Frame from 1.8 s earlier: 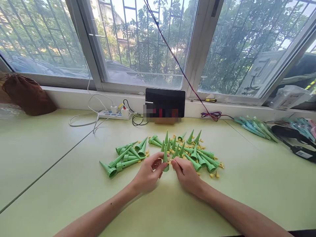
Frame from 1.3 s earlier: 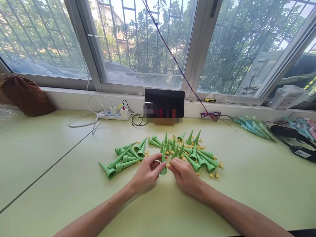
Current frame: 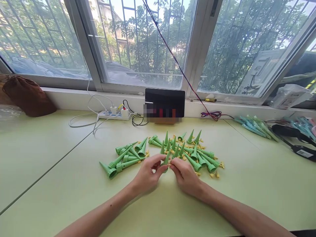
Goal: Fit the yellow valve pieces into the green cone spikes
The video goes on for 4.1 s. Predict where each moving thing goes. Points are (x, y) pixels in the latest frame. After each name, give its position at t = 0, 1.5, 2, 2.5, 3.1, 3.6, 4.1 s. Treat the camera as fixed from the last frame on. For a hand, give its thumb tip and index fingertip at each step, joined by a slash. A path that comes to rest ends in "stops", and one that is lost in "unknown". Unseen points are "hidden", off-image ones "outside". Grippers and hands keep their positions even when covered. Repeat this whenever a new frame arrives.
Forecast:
left hand: (169, 164)/(169, 163) (169, 163)/(167, 163) (169, 164)/(168, 164) (167, 160)/(170, 158) (168, 163)/(171, 163) (170, 168)/(177, 164) (171, 164)/(170, 165)
right hand: (171, 165)/(172, 172) (173, 163)/(171, 168) (173, 162)/(174, 171) (172, 161)/(173, 171) (171, 163)/(175, 174) (171, 163)/(179, 173) (171, 161)/(175, 175)

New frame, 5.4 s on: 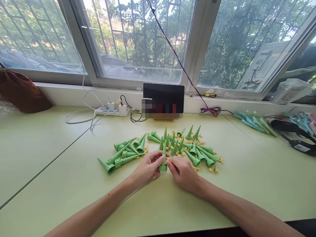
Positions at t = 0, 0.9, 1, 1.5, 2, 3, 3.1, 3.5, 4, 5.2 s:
green cone spike: (163, 161) (159, 162) (158, 162) (158, 166) stops
yellow valve piece: (167, 162) (163, 167) stops
yellow valve piece: (146, 149) (146, 149) (146, 149) hidden hidden (150, 151) (154, 148) (163, 155) (166, 161) (167, 159)
left hand: (168, 156)/(168, 160) (159, 158)/(161, 154) (159, 158)/(161, 155) (151, 148)/(152, 146) (149, 149)/(149, 150) (152, 149)/(154, 152) (154, 148)/(156, 150) (162, 158)/(166, 155) (165, 164)/(170, 162) (166, 164)/(170, 160)
right hand: (168, 163)/(172, 172) (169, 161)/(177, 171) (168, 162)/(177, 172) (167, 164)/(176, 173) (167, 164)/(177, 173) (167, 165)/(175, 175) (167, 164)/(173, 174) (168, 163)/(166, 167) (168, 164)/(165, 167) (169, 163)/(165, 165)

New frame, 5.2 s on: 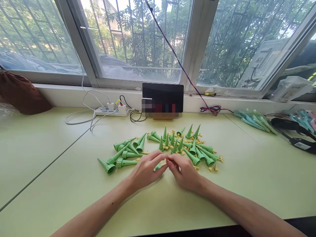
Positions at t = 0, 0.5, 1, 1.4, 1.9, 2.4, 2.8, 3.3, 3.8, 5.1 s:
left hand: (166, 163)/(169, 160) (164, 160)/(166, 154) (163, 158)/(163, 160) (163, 160)/(160, 167) (163, 159)/(161, 165) (162, 158)/(163, 160) stops

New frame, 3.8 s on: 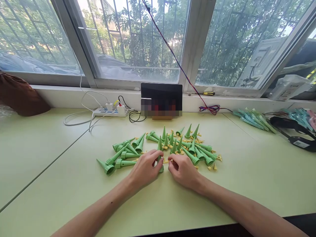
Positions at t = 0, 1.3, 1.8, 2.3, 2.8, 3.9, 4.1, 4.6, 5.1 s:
left hand: (162, 159)/(163, 160) (162, 158)/(163, 159) (161, 157)/(163, 157) (163, 157)/(165, 155) (165, 161)/(168, 155) (163, 163)/(168, 153) stops
right hand: (170, 162)/(168, 165) (169, 161)/(168, 166) (168, 160)/(166, 165) (168, 159)/(165, 163) (169, 158)/(165, 162) (169, 159)/(166, 156) stops

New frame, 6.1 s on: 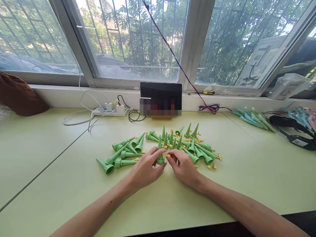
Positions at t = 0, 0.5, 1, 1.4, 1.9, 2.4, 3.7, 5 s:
right hand: (168, 157)/(166, 158) (168, 158)/(165, 157) (167, 158)/(165, 159) (167, 158)/(169, 165) (167, 158)/(171, 166) (167, 158)/(166, 159) stops

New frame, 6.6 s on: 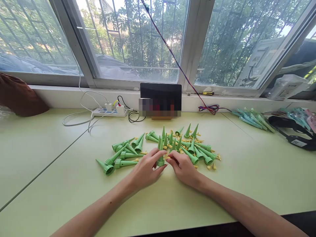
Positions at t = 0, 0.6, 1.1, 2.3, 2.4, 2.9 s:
right hand: (168, 158)/(169, 164) (168, 158)/(173, 167) (168, 158)/(169, 164) (168, 159)/(176, 168) stops

